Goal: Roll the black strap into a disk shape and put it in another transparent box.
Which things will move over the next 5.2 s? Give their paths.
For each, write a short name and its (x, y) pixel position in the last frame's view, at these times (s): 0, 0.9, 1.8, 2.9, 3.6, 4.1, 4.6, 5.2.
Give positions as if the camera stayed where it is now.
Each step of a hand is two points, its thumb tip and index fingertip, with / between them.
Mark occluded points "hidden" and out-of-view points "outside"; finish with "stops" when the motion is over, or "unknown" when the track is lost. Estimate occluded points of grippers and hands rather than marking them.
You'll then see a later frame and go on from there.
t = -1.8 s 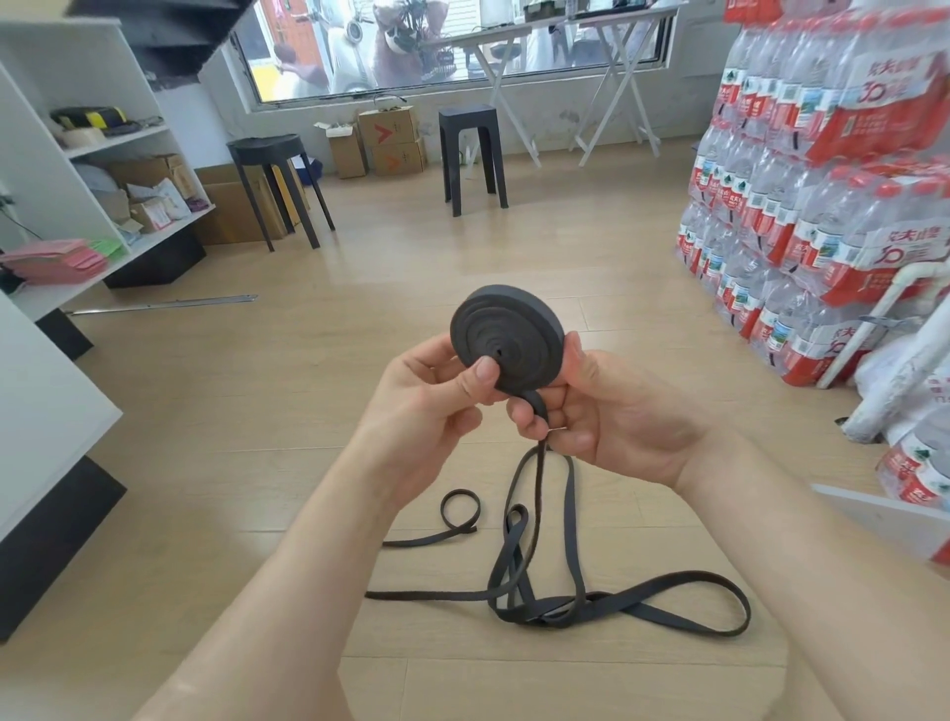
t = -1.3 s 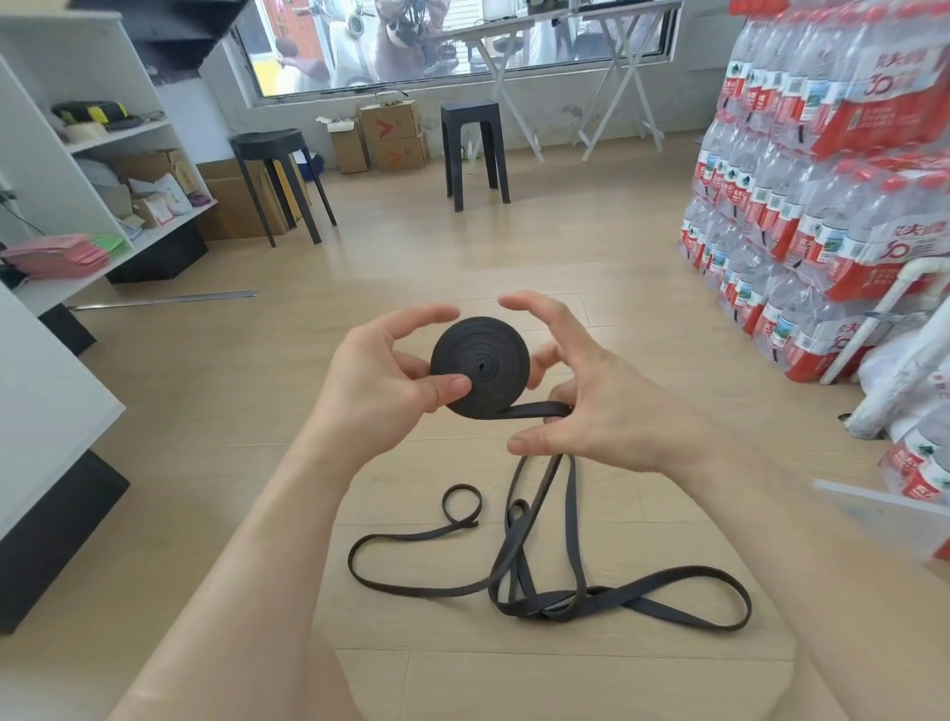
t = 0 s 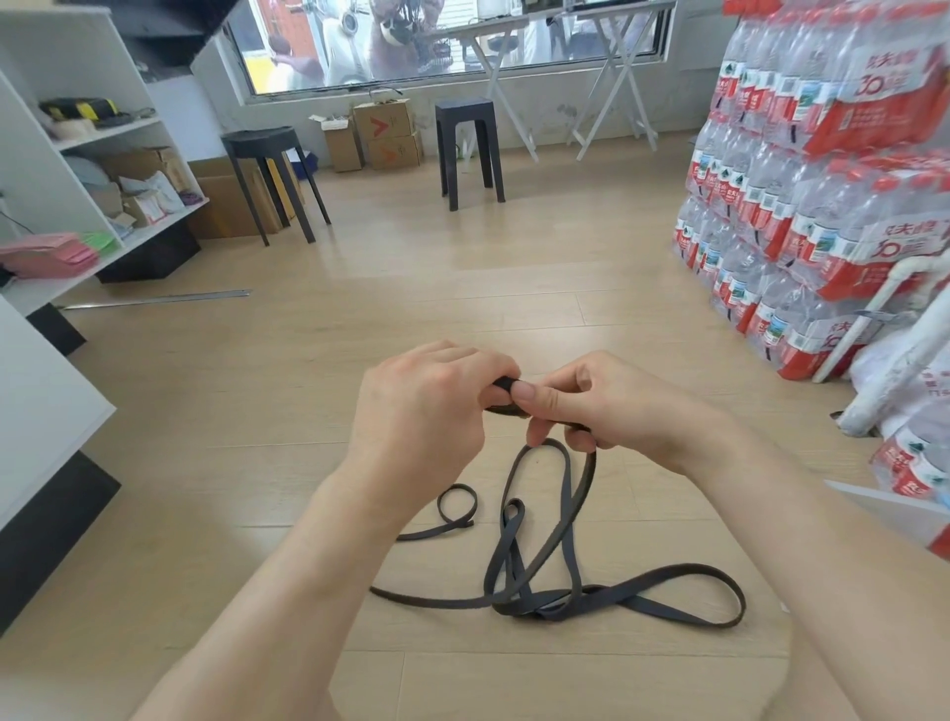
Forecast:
black strap coil: (502, 398) (469, 379) (502, 381) (483, 378) (505, 421) (496, 391) (486, 374) (507, 374)
left hand: (497, 379)/(511, 382) (433, 355)/(444, 337) (466, 384)/(480, 346) (462, 350)/(466, 342) (504, 404)/(515, 388) (483, 375)/(489, 361) (468, 362)/(464, 351) (522, 437)/(512, 313)
right hand: (508, 385)/(503, 420) (502, 391)/(520, 371) (523, 365)/(516, 351) (509, 378)/(510, 363) (523, 411)/(507, 404) (514, 378)/(516, 359) (518, 381)/(513, 359) (526, 391)/(509, 384)

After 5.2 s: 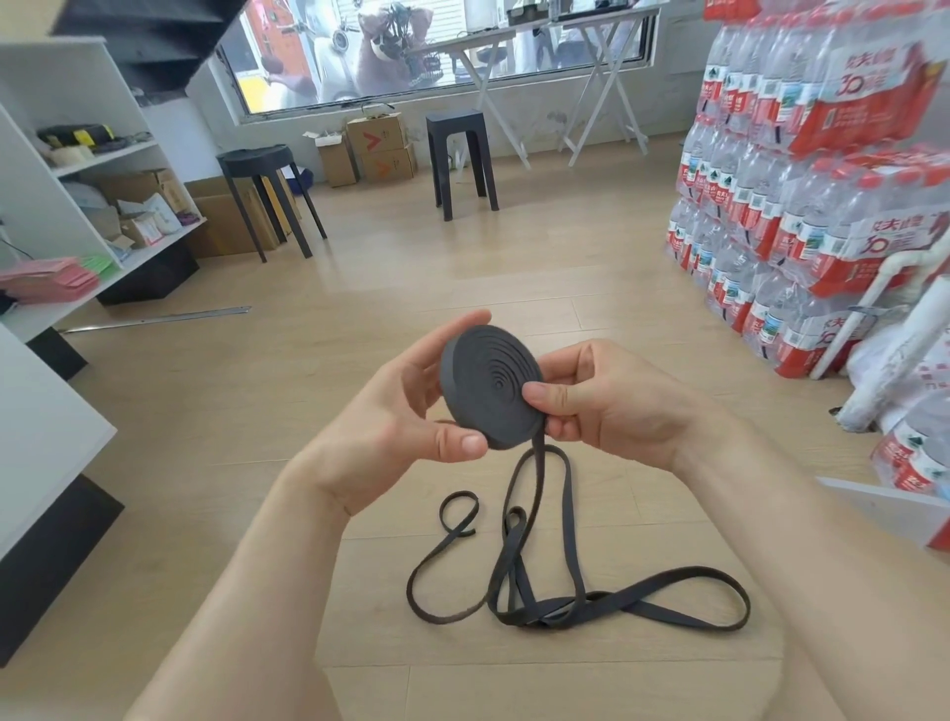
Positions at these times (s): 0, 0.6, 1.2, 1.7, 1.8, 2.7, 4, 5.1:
black strap coil: (493, 387) (475, 367) (509, 379) (469, 354) (457, 355) (476, 388) (463, 401) (465, 373)
left hand: (505, 449)/(497, 326) (531, 415)/(470, 287) (480, 399)/(486, 352) (446, 385)/(442, 356) (435, 384)/(428, 357) (471, 383)/(441, 326) (433, 368)/(437, 359) (424, 362)/(428, 361)
right hand: (513, 402)/(497, 396) (509, 338)/(469, 400) (525, 335)/(473, 391) (495, 441)/(484, 355) (501, 415)/(498, 315) (500, 402)/(504, 340) (515, 390)/(518, 387) (502, 372)/(508, 355)

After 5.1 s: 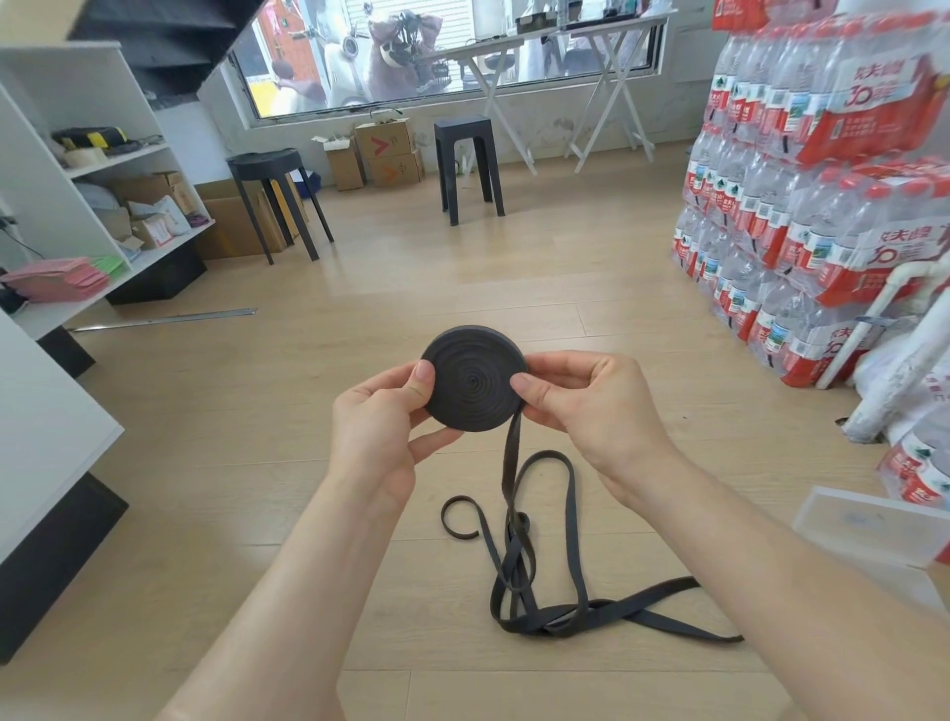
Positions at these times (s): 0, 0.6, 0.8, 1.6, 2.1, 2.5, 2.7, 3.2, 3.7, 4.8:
black strap coil: (473, 379) (499, 425) (498, 441) (488, 430) (476, 391) (483, 409) (495, 429) (484, 419) (474, 403) (479, 382)
left hand: (432, 368)/(436, 367) (484, 401)/(499, 395) (474, 410)/(488, 408) (467, 406)/(477, 392) (443, 379)/(445, 368) (452, 397)/(463, 376) (475, 411)/(495, 390) (455, 391)/(460, 377) (440, 379)/(434, 363) (435, 375)/(437, 370)
right hand: (510, 378)/(516, 362) (521, 403)/(513, 400) (517, 408)/(506, 407) (513, 408)/(510, 396) (512, 385)/(508, 367) (517, 393)/(512, 394) (519, 406)/(517, 408) (503, 405)/(496, 363) (505, 397)/(505, 375) (514, 376)/(518, 353)

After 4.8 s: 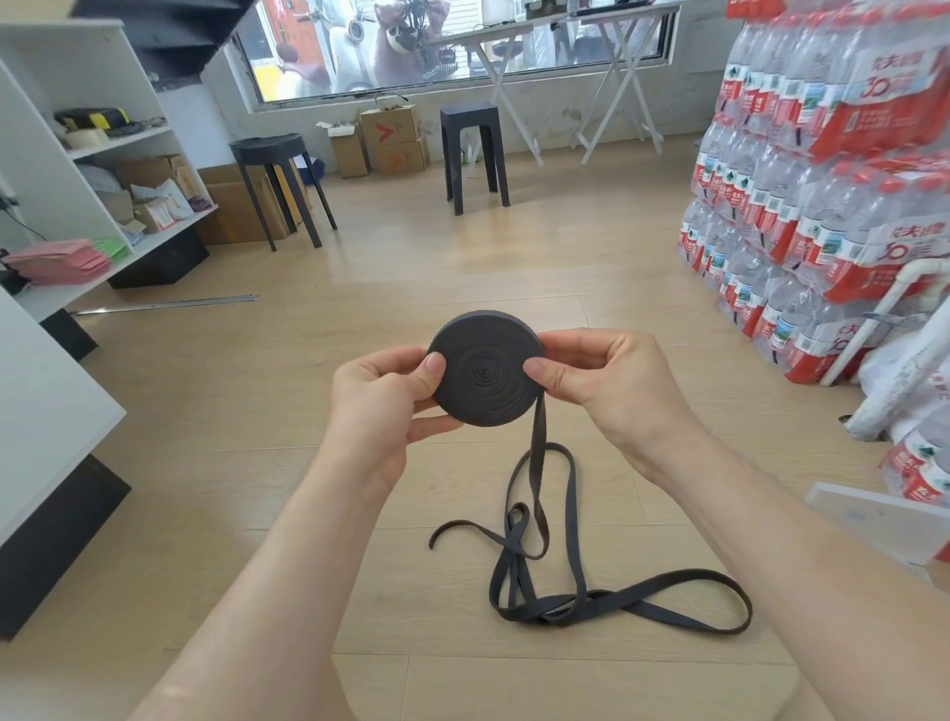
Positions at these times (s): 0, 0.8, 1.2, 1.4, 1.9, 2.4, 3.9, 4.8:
black strap coil: (485, 369) (495, 421) (491, 412) (489, 407) (486, 394) (495, 399) (478, 387) (495, 438)
left hand: (440, 361)/(443, 356) (478, 391)/(492, 375) (472, 383)/(485, 367) (465, 378)/(477, 363) (455, 367)/(459, 358) (456, 382)/(467, 364) (442, 361)/(445, 352) (488, 389)/(503, 384)
right hand: (521, 363)/(525, 340) (504, 408)/(505, 387) (513, 399)/(511, 381) (514, 397)/(514, 371) (519, 385)/(525, 364) (527, 381)/(520, 372) (521, 390)/(521, 370) (511, 407)/(509, 390)

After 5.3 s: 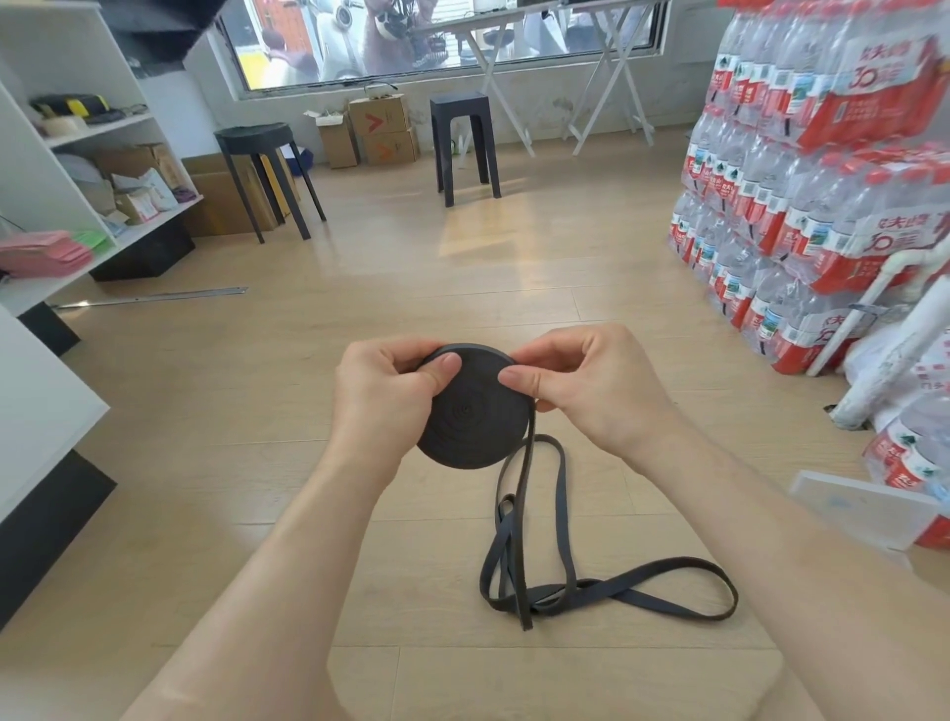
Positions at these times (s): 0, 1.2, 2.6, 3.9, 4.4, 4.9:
black strap coil: (473, 406) (487, 403) (502, 422) (492, 414) (484, 386) (485, 388)
left hand: (453, 359)/(466, 348) (470, 374)/(489, 357) (463, 399)/(481, 380) (466, 395)/(474, 381) (452, 371)/(453, 359) (452, 380)/(454, 370)
right hand: (496, 374)/(500, 360) (508, 389)/(507, 356) (518, 396)/(521, 398) (520, 391)/(525, 375) (528, 359)/(533, 349) (526, 377)/(524, 355)

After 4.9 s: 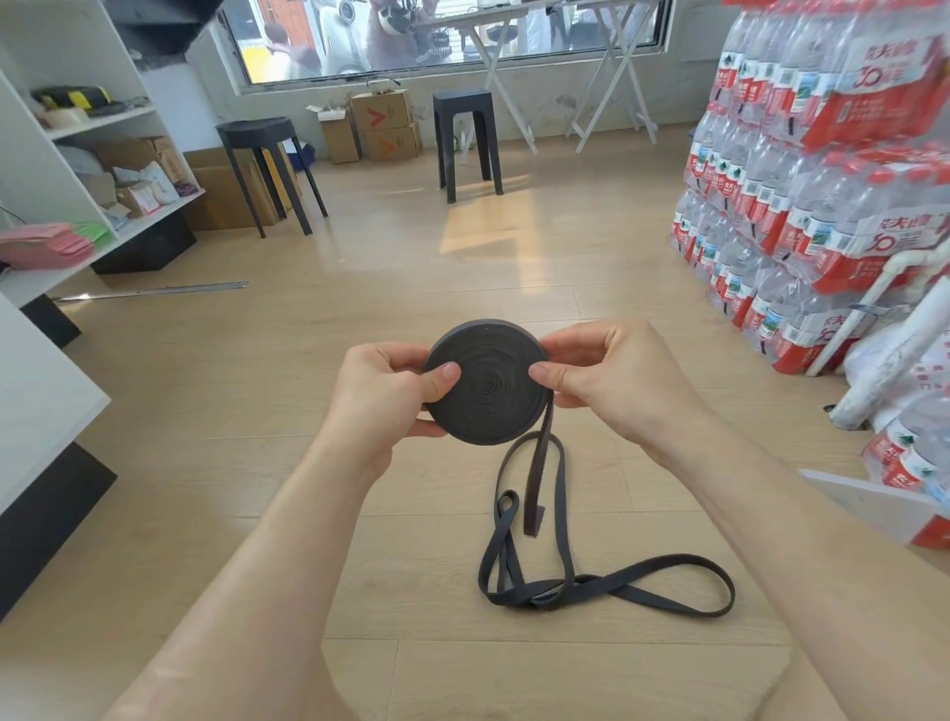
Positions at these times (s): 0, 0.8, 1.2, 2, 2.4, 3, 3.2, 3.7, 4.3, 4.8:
black strap coil: (487, 382) (481, 414) (482, 408) (497, 447) (500, 418) (512, 449) (499, 419) (509, 408) (502, 437) (503, 415)
left hand: (453, 374)/(456, 364) (463, 373)/(475, 368) (462, 362)/(473, 353) (483, 411)/(500, 406) (465, 389)/(485, 378) (511, 422)/(532, 403) (485, 382)/(502, 380) (485, 369)/(500, 370) (479, 387)/(488, 379) (467, 371)/(465, 355)
right hand: (528, 372)/(526, 350) (519, 391)/(520, 377) (517, 380)/(513, 365) (504, 413)/(494, 395) (528, 396)/(521, 378) (519, 414)/(513, 410) (520, 401)/(522, 390) (542, 380)/(529, 372) (532, 396)/(538, 382) (540, 380)/(540, 364)

